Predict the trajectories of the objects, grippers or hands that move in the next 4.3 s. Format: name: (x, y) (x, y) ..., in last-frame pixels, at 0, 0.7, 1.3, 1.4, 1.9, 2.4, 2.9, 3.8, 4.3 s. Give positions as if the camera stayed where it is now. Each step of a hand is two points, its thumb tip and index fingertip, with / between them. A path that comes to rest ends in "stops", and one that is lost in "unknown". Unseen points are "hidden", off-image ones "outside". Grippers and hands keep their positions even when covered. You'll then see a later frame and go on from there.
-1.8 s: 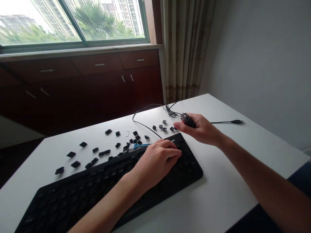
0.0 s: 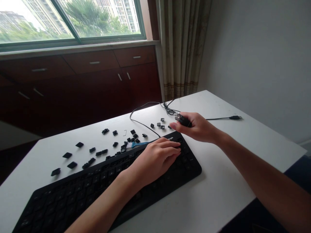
black-handled screwdriver: (183, 120) (182, 121) (182, 121) (182, 121) (182, 121) (186, 117) (192, 119) (180, 132) (192, 128)
left hand: (179, 154)/(183, 154) (178, 153)/(185, 152) (179, 152)/(185, 152) (179, 151)/(185, 151) (178, 150)/(183, 150) (178, 152)/(183, 152) (180, 157)/(183, 157) (140, 161)/(142, 163) (43, 206)/(48, 197)
right hand: (172, 127)/(184, 129) (172, 128)/(183, 130) (172, 129)/(183, 130) (172, 128)/(183, 130) (171, 128)/(184, 130) (172, 122)/(186, 130) (174, 116)/(188, 129) (160, 132)/(177, 148) (171, 127)/(188, 141)

